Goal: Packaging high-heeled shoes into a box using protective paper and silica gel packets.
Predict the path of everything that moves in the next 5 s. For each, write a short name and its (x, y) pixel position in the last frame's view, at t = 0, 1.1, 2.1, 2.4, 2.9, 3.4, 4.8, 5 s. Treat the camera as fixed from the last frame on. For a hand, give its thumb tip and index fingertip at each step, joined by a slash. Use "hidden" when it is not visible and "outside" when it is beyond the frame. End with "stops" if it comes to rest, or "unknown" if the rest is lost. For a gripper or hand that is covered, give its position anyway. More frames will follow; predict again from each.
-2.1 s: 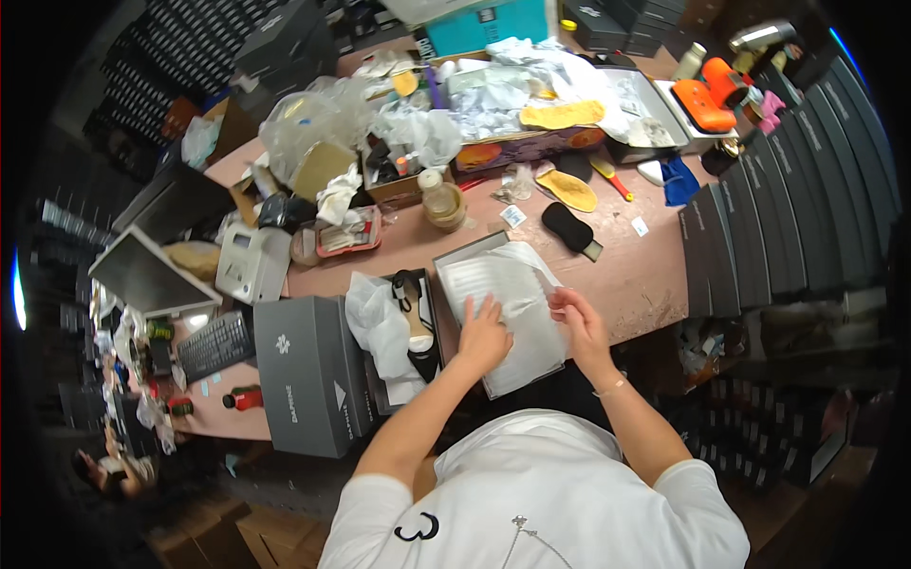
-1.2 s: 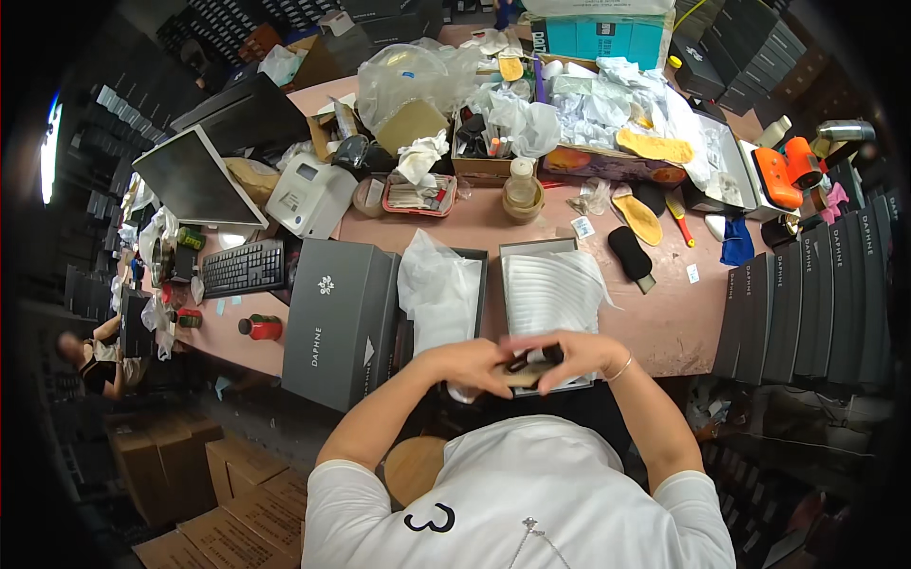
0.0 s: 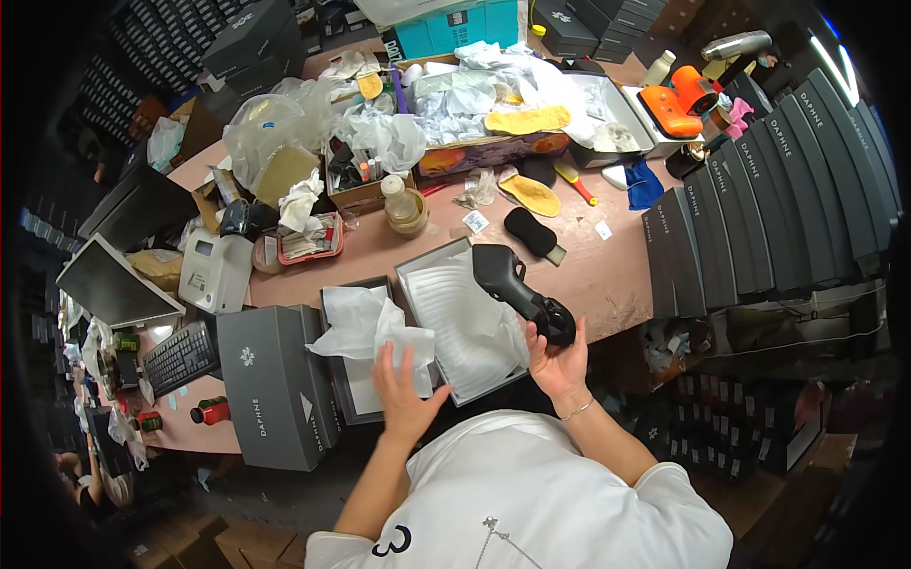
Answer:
black high-heeled shoe: (522, 294) (407, 316) (376, 316) (356, 333) (358, 347) (368, 347) (392, 359) (391, 359)
white tissue shoe wrap: (370, 330) (365, 308) stops
black oval cleaning pad: (530, 232) (528, 228) (445, 336) (468, 365) (487, 317) (440, 347) (473, 368) (472, 368)
left hand: (430, 380)/(398, 346) (396, 291)/(410, 295) (376, 309)/(394, 312) (350, 312)/(367, 316) (362, 322)/(376, 330) (371, 320)/(388, 329) (410, 333)/(416, 339) (409, 334)/(416, 340)
right hand: (581, 315)/(547, 305) (534, 256)/(536, 255) (469, 364)/(452, 340) (487, 387)/(469, 362) (497, 333)/(486, 320) (443, 354)/(437, 327) (468, 377)/(462, 355) (469, 378)/(462, 357)

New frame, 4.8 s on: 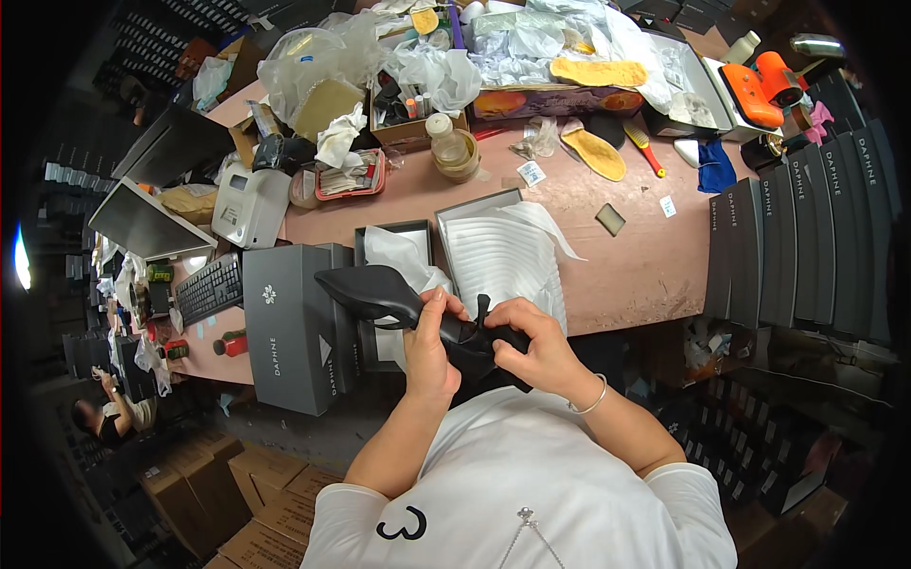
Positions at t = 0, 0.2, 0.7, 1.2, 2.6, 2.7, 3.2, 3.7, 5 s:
black high-heeled shoe: (416, 316) (414, 316) (416, 316) (435, 303) (419, 268) (414, 263) (455, 339) (464, 357) (469, 357)
black oval cleaning pad: (501, 340) (500, 340) (504, 340) (583, 224) (594, 231) stops
thin whitish wiping cloth: (537, 138) (537, 138) (537, 138) (537, 138) (524, 122) (516, 118) (504, 350) (477, 383) (487, 400)
left hand: (438, 291)/(445, 298) (437, 292)/(444, 299) (439, 291)/(446, 298) (441, 270)/(451, 279) (426, 253)/(438, 244) (422, 248)/(434, 237) (466, 336)/(483, 316) (478, 358)/(497, 343) (484, 366)/(502, 352)
right hand: (495, 348)/(492, 324) (494, 350)/(491, 325) (499, 346)/(491, 322) (581, 231)/(592, 206) (535, 154)/(532, 152) (542, 146)/(543, 143) (529, 374)/(521, 357) (500, 408)/(489, 391) (510, 418)/(502, 411)

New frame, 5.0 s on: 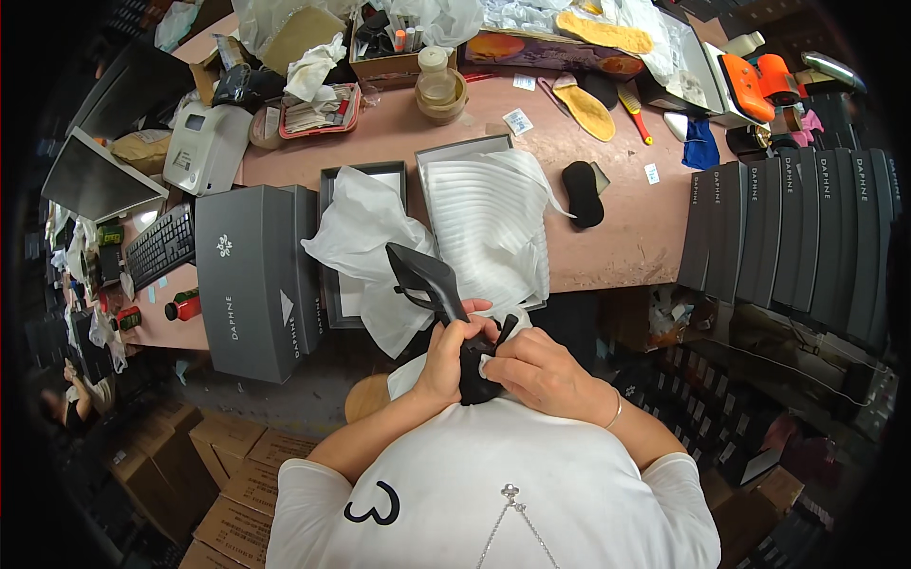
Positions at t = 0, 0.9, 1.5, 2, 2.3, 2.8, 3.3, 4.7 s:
black high-heeled shoe: (451, 313) (448, 313) (447, 306) (418, 276) (385, 225) (363, 180) (363, 186) (434, 284)
thin whitish wiping cloth: (488, 364) (489, 366) (493, 360) (498, 214) (470, 103) (450, 107) (480, 103) (470, 329)
clear plastic bottle: (437, 77) (437, 77) (437, 77) (437, 77) (437, 77) (433, 76) (483, 71) (431, 72)
left hand: (470, 324)/(485, 308) (467, 325)/(484, 306) (466, 319)/(483, 298) (430, 276)/(452, 254) (392, 218)/(407, 199) (368, 165)/(388, 148) (374, 177)/(392, 160) (453, 283)/(471, 271)
right hand: (502, 381)/(495, 374) (502, 386)/(492, 377) (513, 378)/(499, 369) (515, 220)/(515, 210) (471, 96)/(470, 86) (435, 84)/(434, 58) (521, 64)/(542, 55) (491, 346)/(480, 337)

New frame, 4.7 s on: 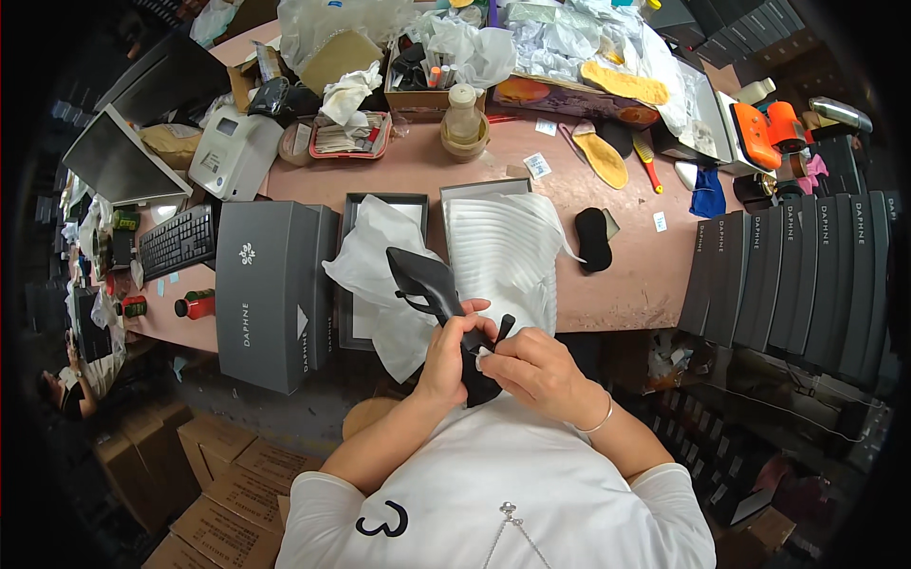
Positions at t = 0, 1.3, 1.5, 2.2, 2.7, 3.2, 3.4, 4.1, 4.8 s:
black high-heeled shoe: (450, 314) (456, 314) (455, 313) (454, 312) (434, 295) (441, 314) (446, 313) (438, 282) (469, 217)
black oval cleaning pad: (592, 239) (592, 239) (592, 239) (592, 239) (592, 239) (592, 239) (592, 239) (592, 239) (615, 139)
thin whitish wiping cloth: (485, 358) (501, 373) (494, 364) (499, 346) (478, 341) (498, 341) (481, 358) (572, 168) (550, 153)
left hand: (468, 316)/(485, 305) (472, 319)/(490, 314) (472, 318)/(491, 313) (472, 316)/(490, 305) (461, 305)/(477, 296) (441, 299)/(470, 294) (444, 302)/(478, 294) (440, 274)/(467, 263) (475, 197)/(492, 195)
right hand: (499, 377)/(491, 367) (511, 388)/(503, 382) (507, 383)/(499, 377) (506, 366)/(502, 354) (485, 364)/(483, 351) (504, 364)/(498, 350) (497, 370)/(490, 355) (597, 140)/(597, 125) (622, 158)/(630, 144)

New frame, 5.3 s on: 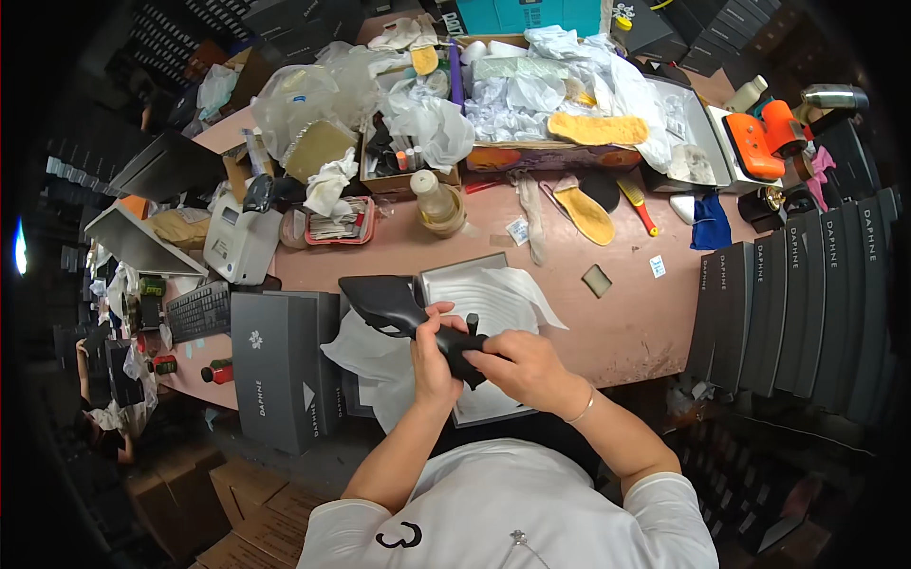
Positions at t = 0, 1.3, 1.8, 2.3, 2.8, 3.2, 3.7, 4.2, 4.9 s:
black high-heeled shoe: (417, 324) (422, 356) (470, 386) (425, 344) (417, 349) (375, 368) (484, 372) (509, 358) (483, 412)
white tissue shoe wrap: (370, 358) (370, 358) (370, 358) (370, 358) (370, 358) (370, 358) (370, 358) (375, 355) (408, 379)
black oval cleaning pad: (473, 357) (451, 387) (485, 304) (560, 240) stops
left hand: (427, 315)/(444, 306) (368, 370)/(441, 364) (476, 410)/(487, 403) (385, 339)/(438, 323) (379, 381)/(413, 349) (383, 395)/(405, 366) (473, 423)/(467, 399) (352, 391)/(350, 385) (414, 388)/(409, 383)
right hand: (492, 365)/(479, 350) (472, 413)/(449, 401) (504, 326)/(497, 311) (505, 370)/(497, 349) (455, 448)/(459, 435) (462, 459)/(463, 415) (513, 447)/(508, 416) (588, 382)/(547, 373) (541, 392)/(498, 395)

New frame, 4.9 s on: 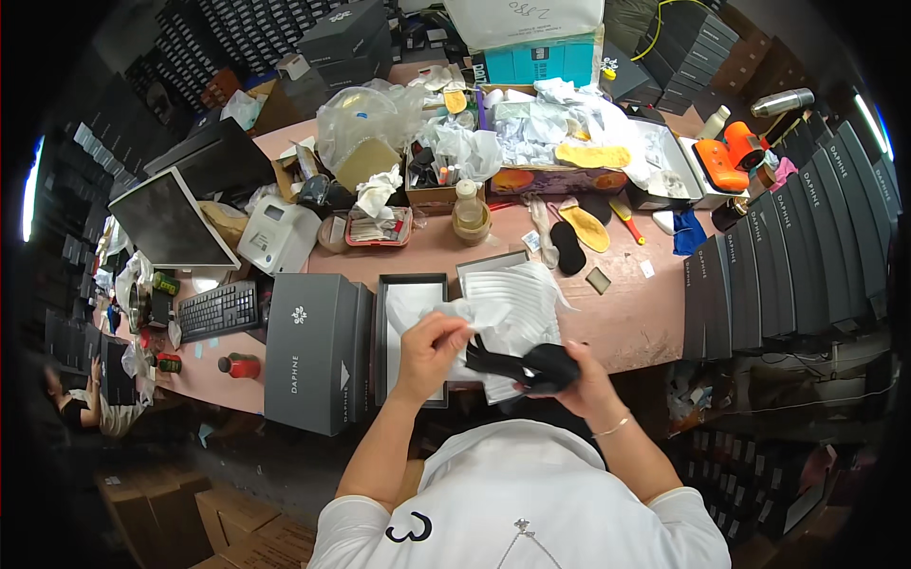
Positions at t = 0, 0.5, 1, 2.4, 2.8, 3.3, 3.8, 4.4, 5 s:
black high-heeled shoe: (522, 367) (496, 351) (468, 325) (500, 312) (505, 310) (508, 315) hidden hidden hidden
white tissue shoe wrap: (464, 326) (442, 322) (466, 325) (500, 309) (503, 308) (504, 310) hidden hidden hidden
white ribbed foam sheet: (517, 307) (517, 307) (517, 307) (517, 307) (570, 248) (575, 278) (502, 295) hidden hidden
gray shoebox lid: (413, 337) (413, 337) (413, 337) (413, 337) (413, 337) (413, 337) (398, 325) (495, 323) (521, 297)
gray shoebox base: (510, 326) (510, 326) (510, 326) (510, 326) (510, 326) (510, 326) (510, 326) (495, 329) (525, 306)
left hand: (470, 331)/(465, 329) (451, 372)/(462, 347) (508, 391)/(528, 368) (520, 329)/(499, 317) (530, 359)/(499, 316) (516, 350)/(489, 317) (411, 375)/(410, 367) (467, 352)/(463, 340) (483, 327)/(494, 315)
right hand: (572, 338)/(535, 350) (544, 342)/(514, 338) (510, 347)/(498, 328) (517, 362)/(530, 335) (555, 303)/(550, 302) (609, 307)/(601, 306) (496, 369)/(493, 310) (523, 324)/(530, 322) (563, 339)/(579, 292)

